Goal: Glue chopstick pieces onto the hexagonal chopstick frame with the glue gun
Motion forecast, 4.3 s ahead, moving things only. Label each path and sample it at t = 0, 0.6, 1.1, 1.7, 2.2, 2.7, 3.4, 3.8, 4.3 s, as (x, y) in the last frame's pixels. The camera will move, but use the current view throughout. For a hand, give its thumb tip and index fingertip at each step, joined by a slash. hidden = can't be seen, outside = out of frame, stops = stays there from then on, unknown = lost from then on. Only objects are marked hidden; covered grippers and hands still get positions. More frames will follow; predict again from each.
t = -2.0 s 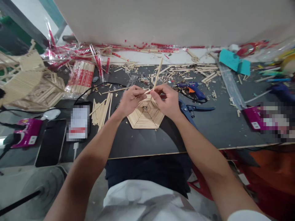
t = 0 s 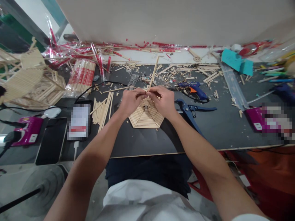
right hand: (147, 92)/(146, 94) (146, 92)/(147, 95) (146, 92)/(146, 94) (146, 92)/(147, 94) (165, 114)/(156, 107) (172, 89)/(165, 78) (146, 89)/(146, 92) stops

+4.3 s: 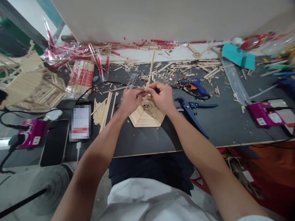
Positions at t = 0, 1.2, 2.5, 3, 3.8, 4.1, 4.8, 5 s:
blue cutting pliers: (191, 110) (191, 110) (191, 110) (191, 110) (191, 110) (191, 110) (181, 102) (175, 100)
wooden chopstick: (150, 73) (151, 75) (146, 84) (147, 85) (147, 85) (145, 85) (150, 88) (150, 89)
left hand: (142, 94)/(149, 93) (144, 94)/(149, 95) (149, 95)/(149, 99) (150, 96)/(148, 99) (150, 96)/(148, 100) (149, 98)/(147, 101) (151, 101)/(149, 104) (151, 102)/(149, 106)
right hand: (145, 88)/(146, 91) (144, 88)/(146, 92) (160, 203)/(160, 211) unknown

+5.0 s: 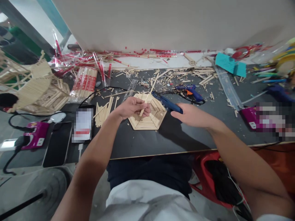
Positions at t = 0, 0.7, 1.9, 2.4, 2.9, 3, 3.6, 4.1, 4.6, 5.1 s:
blue cutting pliers: (171, 105) (167, 106) (162, 106) (161, 106) (162, 117) (162, 117) (188, 111) (195, 111) stops
wooden chopstick: (149, 95) (154, 101) (152, 102) (153, 101) (153, 113) (152, 114) (132, 105) (140, 103) (147, 90) (148, 93)
left hand: (150, 107)/(148, 110) (153, 113)/(150, 116) (151, 112)/(148, 116) (151, 113)/(148, 118) (150, 126)/(152, 131) (150, 128)/(151, 132) (130, 108)/(133, 110) (131, 104)/(135, 105) (148, 94)/(148, 98) (151, 95)/(149, 101)
right hand: (172, 114)/(177, 115) (168, 113)/(173, 117) (161, 110)/(172, 115) (163, 109)/(169, 116) (165, 121)/(167, 121) (164, 122)/(167, 122) (187, 114)/(194, 108) (194, 116)/(204, 106) (157, 98)/(158, 98) (149, 93)/(150, 94)

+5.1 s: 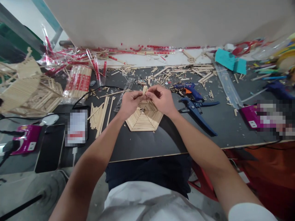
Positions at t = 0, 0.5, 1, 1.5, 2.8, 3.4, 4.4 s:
wooden chopstick: (145, 93) (142, 94) (141, 94) (142, 94) (143, 94) (111, 94) hidden
left hand: (148, 95)/(146, 101) (142, 98)/(143, 100) (140, 98)/(142, 101) (141, 99)/(142, 101) (144, 97)/(143, 101) (114, 102)/(108, 108) (104, 114)/(102, 115)

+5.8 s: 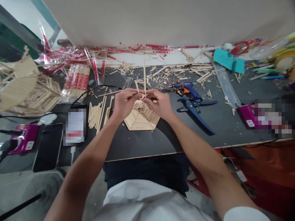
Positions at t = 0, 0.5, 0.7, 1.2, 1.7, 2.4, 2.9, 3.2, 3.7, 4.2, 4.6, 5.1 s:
wooden chopstick: (145, 77) (147, 79) (145, 81) (145, 82) (145, 82) (148, 80) (146, 87) (146, 88) (145, 89) (146, 89) (138, 92) (141, 92)
left hand: (141, 94)/(143, 98) (140, 98)/(143, 99) (138, 99)/(143, 100) (136, 100)/(142, 102) (138, 100)/(141, 103) (145, 101)/(145, 103) (151, 103)/(150, 106) (150, 106)/(149, 109) (151, 102)/(150, 106) (150, 101)/(148, 103) (143, 100)/(140, 103) (145, 101)/(142, 104)
right hand: (142, 99)/(142, 95) (140, 95)/(140, 96) (140, 96)/(140, 97) (140, 97)/(141, 98) (141, 96)/(141, 98) (141, 95)/(143, 98) (141, 96)/(144, 99) (142, 94)/(144, 98) (141, 96)/(144, 99) (141, 96)/(143, 99) (179, 104)/(180, 95) (196, 121)/(200, 100)

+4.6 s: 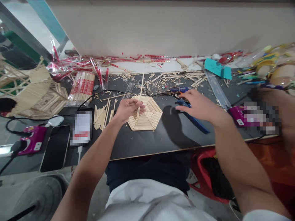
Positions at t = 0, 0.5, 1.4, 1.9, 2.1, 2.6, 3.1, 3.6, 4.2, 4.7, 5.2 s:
blue cutting pliers: (189, 112) (189, 112) (175, 110) (180, 121) (182, 122) (176, 109) (157, 109) stops
wooden chopstick: (141, 96) (143, 95) (142, 95) (142, 96) (141, 95) (147, 98) (148, 104) (148, 106) (147, 107) (146, 107) (137, 118)
left hand: (145, 103)/(142, 105) (146, 104)/(143, 106) (147, 103)/(144, 106) (146, 104)/(143, 106) (145, 103)/(143, 106) (148, 108)/(146, 110) (150, 113)/(146, 115) (150, 114)/(147, 116) (150, 114)/(146, 116) (149, 115)/(146, 116) (148, 116)/(143, 117)
right hand: (176, 106)/(177, 98) (193, 122)/(195, 103) (172, 109)/(179, 112) (180, 126)/(185, 129) (184, 129)/(187, 130) (175, 121)/(180, 122) (161, 119)/(162, 119) (156, 116)/(164, 120) stops

